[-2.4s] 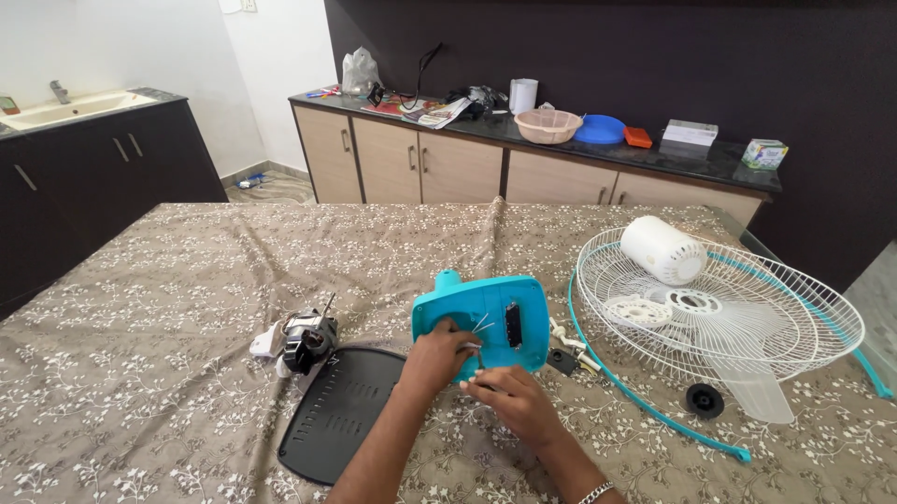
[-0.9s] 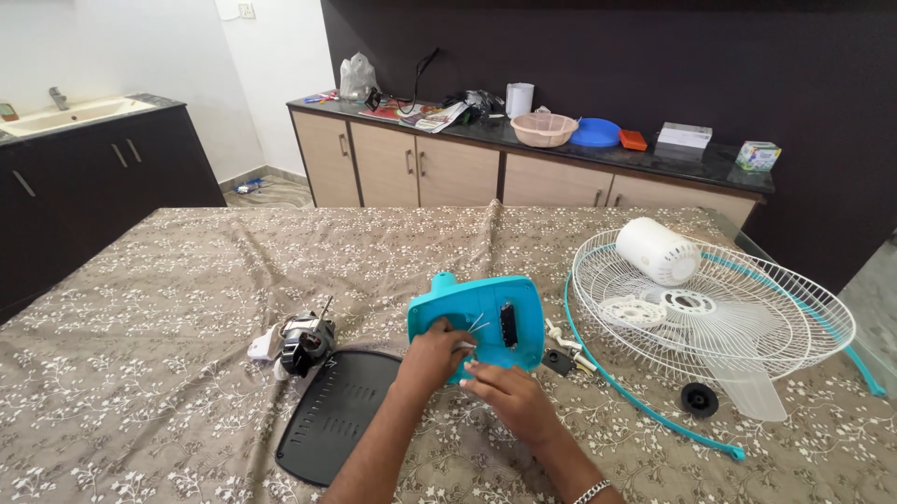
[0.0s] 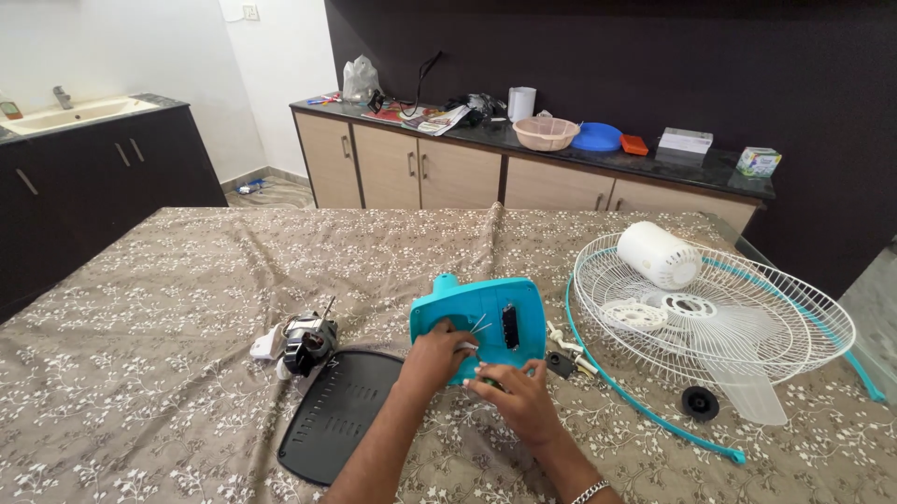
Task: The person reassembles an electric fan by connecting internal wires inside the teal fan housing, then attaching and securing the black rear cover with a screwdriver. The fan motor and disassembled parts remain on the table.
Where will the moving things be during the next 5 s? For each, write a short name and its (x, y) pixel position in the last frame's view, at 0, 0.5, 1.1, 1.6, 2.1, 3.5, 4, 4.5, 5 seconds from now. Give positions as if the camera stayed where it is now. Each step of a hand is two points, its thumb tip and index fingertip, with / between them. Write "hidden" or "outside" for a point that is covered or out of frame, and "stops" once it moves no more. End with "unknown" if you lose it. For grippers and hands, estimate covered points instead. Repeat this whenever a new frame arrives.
green-handled screwdriver: (486, 378) (486, 370) (486, 378) (487, 383) (488, 372) (476, 387) (576, 330) (551, 371) (552, 361)
left hand: (470, 351)/(474, 342) (472, 351)/(474, 341) (470, 350)/(472, 340) (470, 349)/(473, 342) (470, 349)/(471, 341) (469, 353)/(473, 333) (426, 328)/(390, 321) (377, 330)/(373, 323) (315, 352)/(318, 339)
right hand: (482, 393)/(469, 383) (482, 383)/(486, 374) (483, 394)/(484, 381) (472, 377)/(491, 383) (476, 368)/(492, 366) (480, 375)/(469, 387) (571, 337)/(572, 336) (542, 372)/(555, 355) (548, 358)/(557, 343)

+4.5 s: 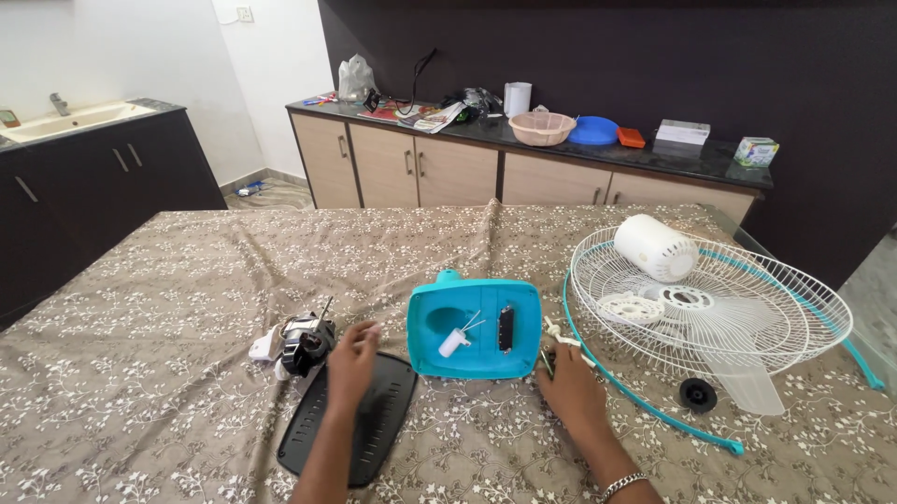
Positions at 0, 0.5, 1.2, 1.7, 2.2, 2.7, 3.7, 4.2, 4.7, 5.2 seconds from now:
green-handled screwdriver: (548, 367) (549, 357) (542, 372) (542, 372) (542, 372) (542, 372) (542, 372) (542, 372) (549, 369) (562, 378)
left hand: (375, 331)/(372, 323) (314, 354)/(317, 341) (338, 370)/(341, 356) (336, 367)/(339, 361) (336, 370)/(337, 365) (343, 367)/(344, 364) (484, 396)/(490, 387) (407, 340)/(392, 336) (397, 346)/(385, 350) (304, 400)/(291, 386)
right hand: (541, 369)/(554, 351) (546, 355)/(555, 339) (504, 385)/(510, 378) (500, 390)/(504, 383) (495, 398)/(500, 387) (497, 400)/(501, 391) (489, 376)/(473, 382) (521, 372)/(529, 385) (544, 389)/(545, 379) (534, 385)/(544, 380)

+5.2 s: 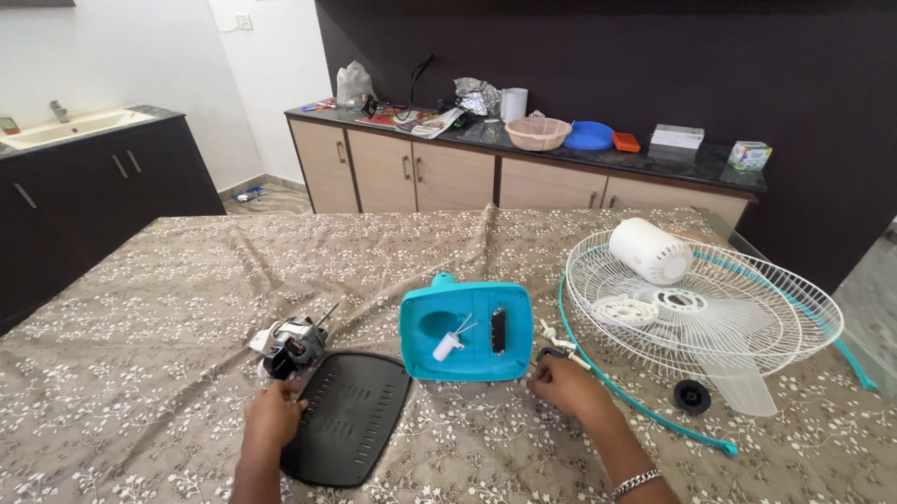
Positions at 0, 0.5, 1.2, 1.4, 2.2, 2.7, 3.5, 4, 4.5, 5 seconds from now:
teal fan base housing: (467, 329) (467, 329) (467, 329) (467, 329) (467, 329) (467, 329) (467, 329) (467, 329) (455, 281) (457, 280)
black vented cover: (343, 417) (345, 421) (372, 307) (433, 328) (472, 334) (465, 333) (468, 334) (467, 332) (468, 330) (475, 332)
green-handled screwdriver: (555, 375) (573, 388) stops
left hand: (303, 402)/(291, 388) (296, 409)/(294, 396) (381, 361)/(381, 358) (433, 386)/(439, 379) (411, 347)/(402, 337) (407, 348)/(400, 343) (411, 346)/(402, 338) (411, 346)/(402, 326) (408, 338)/(400, 319) (413, 328)/(408, 312)
right hand: (532, 386)/(542, 381) (451, 431)/(462, 424) (521, 323)/(462, 325) (513, 314)/(489, 307) (528, 328)/(544, 302) (532, 329)/(536, 314) (535, 326)/(539, 318) (530, 329)/(535, 324) (531, 330)/(537, 326) (531, 323)/(531, 315)

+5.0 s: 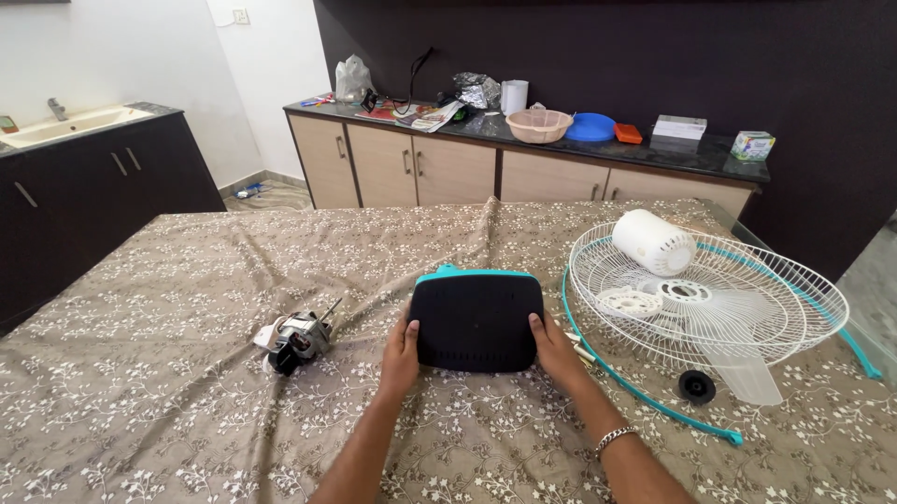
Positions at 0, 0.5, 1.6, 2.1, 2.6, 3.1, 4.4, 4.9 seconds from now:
teal fan base housing: (457, 272) (447, 277) (444, 285) (447, 281) (447, 282) (446, 281) (445, 279) (423, 289)
black vented cover: (476, 323) (462, 328) (460, 339) (461, 335) (464, 335) (465, 334) (468, 328) (472, 339)
left hand: (413, 321)/(408, 304) (398, 327)/(395, 309) (405, 326)/(393, 310) (413, 327)/(391, 310) (425, 325)/(398, 311) (440, 353)/(409, 318) (443, 339)/(389, 302) (521, 310)/(492, 255)
right hand: (532, 313)/(532, 305) (519, 311)/(523, 299) (497, 326)/(531, 304) (510, 323)/(530, 319) (513, 314)/(520, 309) (507, 353)/(517, 316) (517, 326)/(520, 309) (519, 338)/(523, 328)

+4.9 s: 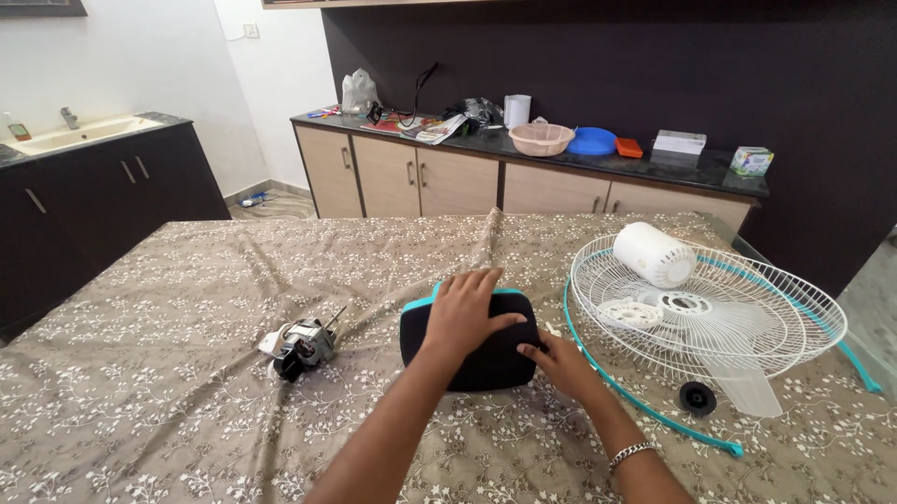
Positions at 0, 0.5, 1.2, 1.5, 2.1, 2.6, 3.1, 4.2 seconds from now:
green-handled screwdriver: (573, 385) (573, 385) (573, 385) (573, 385) (573, 385) (573, 385) (573, 385) (590, 323)
left hand: (523, 322)/(494, 267) (524, 320)/(493, 295) (524, 321)/(494, 294) (523, 321)/(493, 291) (522, 320)/(492, 292) (513, 318)/(492, 292) (517, 319)/(490, 291) (529, 308)/(517, 285)
right hand: (520, 350)/(524, 340) (564, 377)/(553, 371) (563, 382)/(555, 382) (557, 378)/(551, 376) (538, 311)/(543, 310) (526, 311)/(521, 307) (524, 306)/(530, 308) (572, 325)/(576, 323)

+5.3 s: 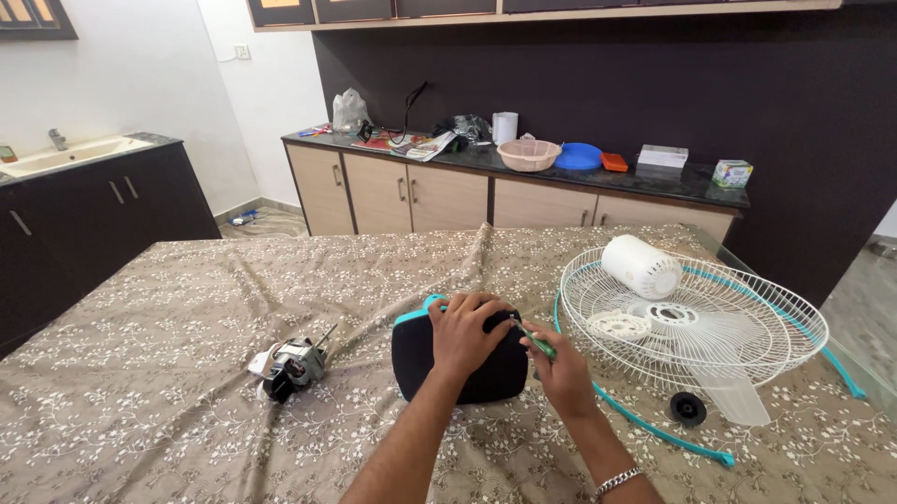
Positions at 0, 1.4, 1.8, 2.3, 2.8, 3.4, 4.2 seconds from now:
green-handled screwdriver: (538, 343) (530, 340) (522, 329) (529, 336) (527, 331) (526, 335) (522, 328)
right hand: (531, 345)/(536, 334) (529, 350)/(521, 327) (515, 350)/(505, 333) (518, 346)/(509, 328) (515, 348)/(514, 330) (521, 349)/(508, 331) (525, 353)/(506, 333)

